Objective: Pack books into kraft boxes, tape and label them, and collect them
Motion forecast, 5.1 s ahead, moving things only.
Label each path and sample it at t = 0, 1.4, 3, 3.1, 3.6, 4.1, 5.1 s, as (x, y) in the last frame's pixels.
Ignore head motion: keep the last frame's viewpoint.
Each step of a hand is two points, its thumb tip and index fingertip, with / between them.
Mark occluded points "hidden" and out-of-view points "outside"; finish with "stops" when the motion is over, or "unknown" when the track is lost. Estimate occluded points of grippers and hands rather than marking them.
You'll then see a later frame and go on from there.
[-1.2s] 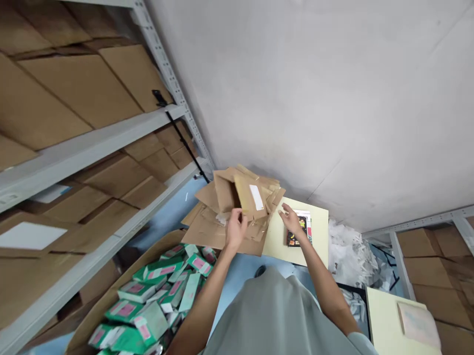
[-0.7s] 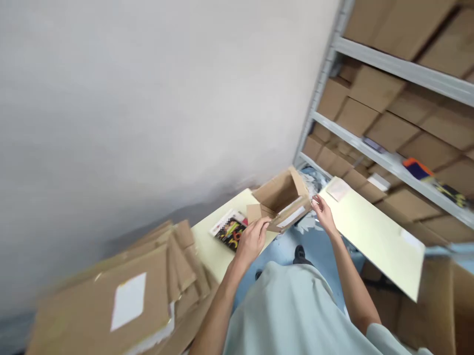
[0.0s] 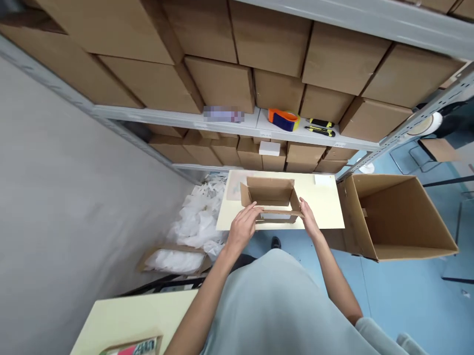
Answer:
small kraft box with white label: (270, 200) (289, 191) (278, 194) (277, 193) stops
orange and blue tape dispenser: (284, 119) (284, 119) (284, 119) (284, 119) (276, 114) (284, 142) (275, 175)
left hand: (251, 219)/(265, 212) (281, 195)/(279, 183) (266, 191)/(266, 188) (265, 189)/(265, 187) (276, 120)/(278, 115) (275, 157)/(274, 152) (260, 164)/(265, 161)
right hand: (304, 201)/(301, 194) (303, 192)/(302, 189) (296, 191)/(292, 185) (296, 188)/(291, 185) (281, 124)/(280, 118) (279, 145)/(280, 146) (276, 190)/(278, 182)

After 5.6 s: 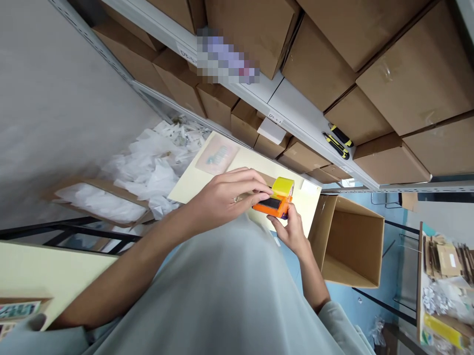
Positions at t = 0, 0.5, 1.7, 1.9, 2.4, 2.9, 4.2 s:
orange and blue tape dispenser: (275, 198) (277, 202) (274, 189) (274, 189) (273, 190) (284, 193) (296, 203)
left hand: (267, 193)/(272, 198) (272, 193)/(275, 201) (235, 173)/(234, 173) (239, 176)/(236, 177) (247, 177)/(246, 176) (251, 180)/(249, 180) (247, 179)/(245, 175)
right hand: (270, 218)/(273, 205) (273, 220)/(276, 209) (269, 188)/(279, 192) (267, 188)/(277, 193) (268, 188)/(277, 194) (278, 196)/(290, 199) (297, 200)/(299, 205)

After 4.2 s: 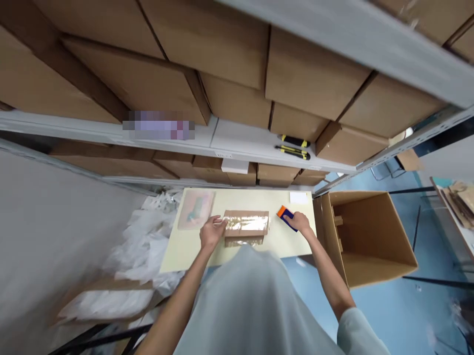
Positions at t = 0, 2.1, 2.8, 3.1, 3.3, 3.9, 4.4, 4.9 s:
small kraft box with white label: (246, 226) (247, 227) (249, 225) (248, 224) (248, 214) (249, 219) (249, 228) (248, 223)
orange and blue tape dispenser: (288, 218) (247, 138) stops
left hand: (226, 219)/(224, 216) (232, 225)/(232, 222) (226, 235)/(229, 225) (226, 217)/(227, 211) (225, 223)/(224, 218) (247, 226)/(245, 217) (240, 243)/(238, 236) (232, 238)/(237, 237)
right hand: (285, 215)/(291, 219) (265, 222)/(267, 217) (269, 228)/(271, 224) unknown

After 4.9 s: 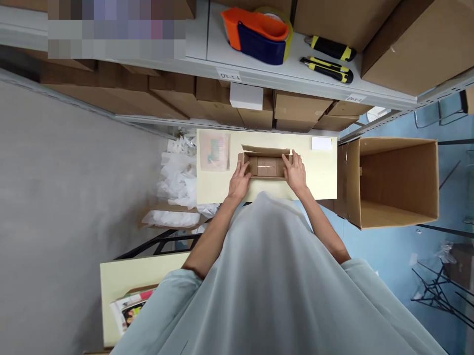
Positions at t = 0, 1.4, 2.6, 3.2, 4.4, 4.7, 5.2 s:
small kraft box with white label: (266, 165) (250, 160) (250, 160) (250, 160) (250, 160) (250, 160) (266, 166)
pink books in translucent wrap: (215, 151) (211, 149) (295, 161) (289, 168) (267, 170) (266, 164) (266, 164)
left hand: (251, 179)/(255, 178) (208, 154)/(207, 151) (272, 161)/(274, 164) (267, 170)/(267, 169) (266, 165)/(269, 165) (246, 166)/(239, 153) (256, 190)/(257, 169)
right hand: (287, 168)/(284, 154) (278, 176)/(281, 171) (292, 166)/(283, 160) (287, 172)/(281, 167) (282, 166)/(278, 160) (298, 161)/(301, 154) (285, 190)/(281, 168)

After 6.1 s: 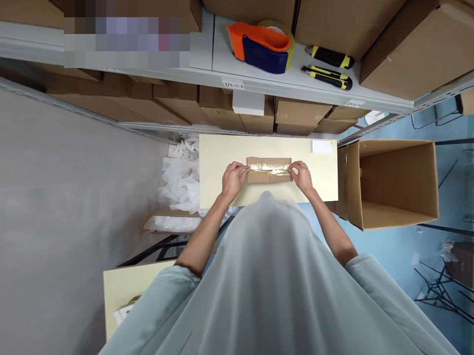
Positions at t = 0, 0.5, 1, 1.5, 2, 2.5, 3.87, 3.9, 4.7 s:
orange and blue tape dispenser: (260, 46) (260, 46) (257, 45) (253, 35) (270, 119) (268, 179) (274, 168) stops
left hand: (248, 169)/(250, 169) (247, 169)/(250, 170) (242, 71)/(250, 75) (245, 55)/(252, 53) (257, 144)/(258, 136) (255, 174)/(255, 166) (237, 169)/(236, 169) (237, 169)/(237, 169) (251, 169)/(247, 171)
right hand: (290, 169)/(287, 169) (289, 169)/(286, 171) (268, 71)/(265, 60) (260, 54)/(256, 41) (257, 136)/(258, 129) (266, 192)/(269, 180) (266, 176)/(282, 173) (266, 175)/(282, 172) (268, 179)/(281, 175)

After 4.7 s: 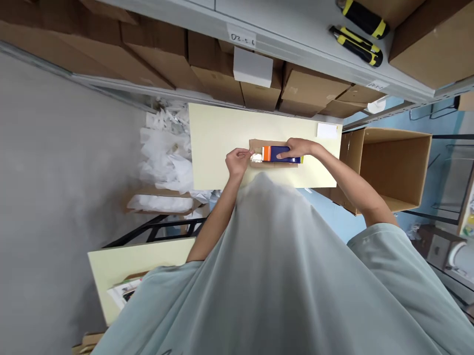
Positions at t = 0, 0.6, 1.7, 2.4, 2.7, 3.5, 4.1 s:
small kraft box with white label: (271, 154) (271, 154) (271, 154) (271, 154) (271, 154) (271, 152) (247, 137)
orange and blue tape dispenser: (282, 154) (328, 157) (315, 136) outside outside stops
left hand: (253, 151)/(249, 152) (251, 151)/(247, 152) (307, 141)/(310, 133) (289, 68)/(293, 33) (255, 117)/(251, 103) (255, 150)/(252, 147) (221, 146)/(229, 138)
right hand: (274, 163)/(287, 159) (318, 158)/(324, 156) (316, 139)/(317, 140) (287, 0)/outside (295, 69)/(305, 32) (291, 149)/(290, 152) (276, 152)/(277, 153)

